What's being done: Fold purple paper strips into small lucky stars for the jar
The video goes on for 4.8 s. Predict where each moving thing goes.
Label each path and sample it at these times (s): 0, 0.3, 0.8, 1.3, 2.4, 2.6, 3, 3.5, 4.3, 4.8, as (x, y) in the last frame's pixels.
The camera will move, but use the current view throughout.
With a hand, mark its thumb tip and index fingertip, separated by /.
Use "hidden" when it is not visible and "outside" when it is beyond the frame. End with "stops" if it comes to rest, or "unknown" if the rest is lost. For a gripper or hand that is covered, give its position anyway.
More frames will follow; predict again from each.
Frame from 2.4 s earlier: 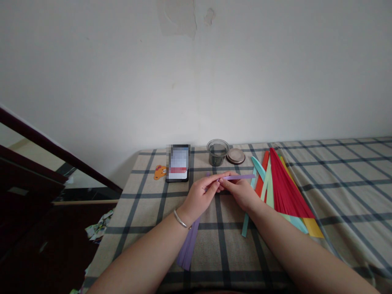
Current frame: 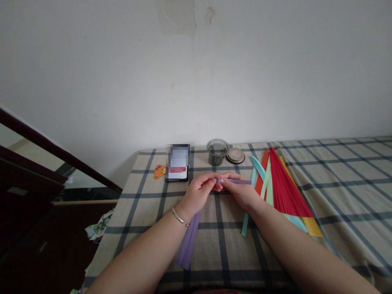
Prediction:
purple paper strip (lucky star): (232, 180) (231, 180) (231, 180) (229, 176) (227, 175) (228, 175) (228, 176) (228, 175) (223, 179) (225, 179)

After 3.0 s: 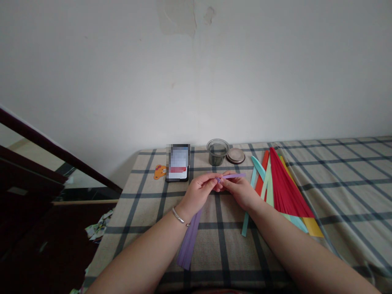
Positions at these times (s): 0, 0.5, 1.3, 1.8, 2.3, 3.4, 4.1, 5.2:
purple paper strip (lucky star): (228, 176) (228, 175) (224, 179) (225, 179) (226, 180) (225, 179) (221, 177) (220, 179)

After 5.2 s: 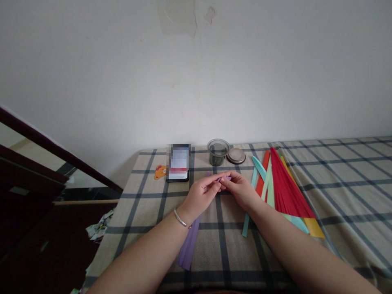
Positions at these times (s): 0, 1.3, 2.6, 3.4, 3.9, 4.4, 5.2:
left hand: (221, 183)/(226, 173) (215, 179)/(217, 178) (219, 183)/(224, 177) stops

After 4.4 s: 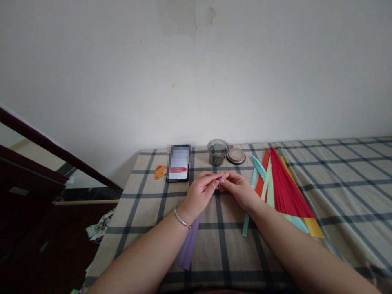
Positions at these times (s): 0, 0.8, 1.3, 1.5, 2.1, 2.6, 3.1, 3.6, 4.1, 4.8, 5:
left hand: (218, 181)/(224, 174) (217, 182)/(222, 176) (216, 183)/(220, 179) (215, 183)/(219, 179) (216, 183)/(219, 181) (218, 185)/(218, 181) (215, 183)/(214, 180) (216, 183)/(218, 180) (215, 184)/(216, 182) (214, 185)/(216, 185) (214, 185)/(215, 186)

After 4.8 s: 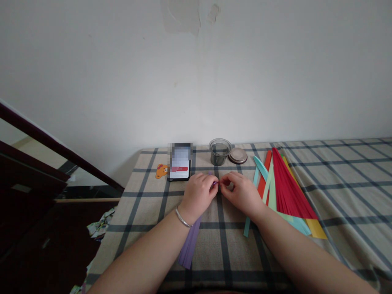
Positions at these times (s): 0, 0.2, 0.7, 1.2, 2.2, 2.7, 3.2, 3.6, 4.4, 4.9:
left hand: (215, 185)/(217, 184) (215, 185)/(217, 185) (215, 189)/(215, 189) (215, 185)/(217, 185) (218, 184)/(217, 175) (221, 187)/(222, 181) stops
right hand: (223, 185)/(222, 186) (223, 185)/(222, 186) (224, 187)/(224, 190) (226, 181)/(225, 184) (221, 180)/(219, 184) (222, 179)/(223, 183) (227, 175)/(226, 181) (225, 180)/(225, 179) stops

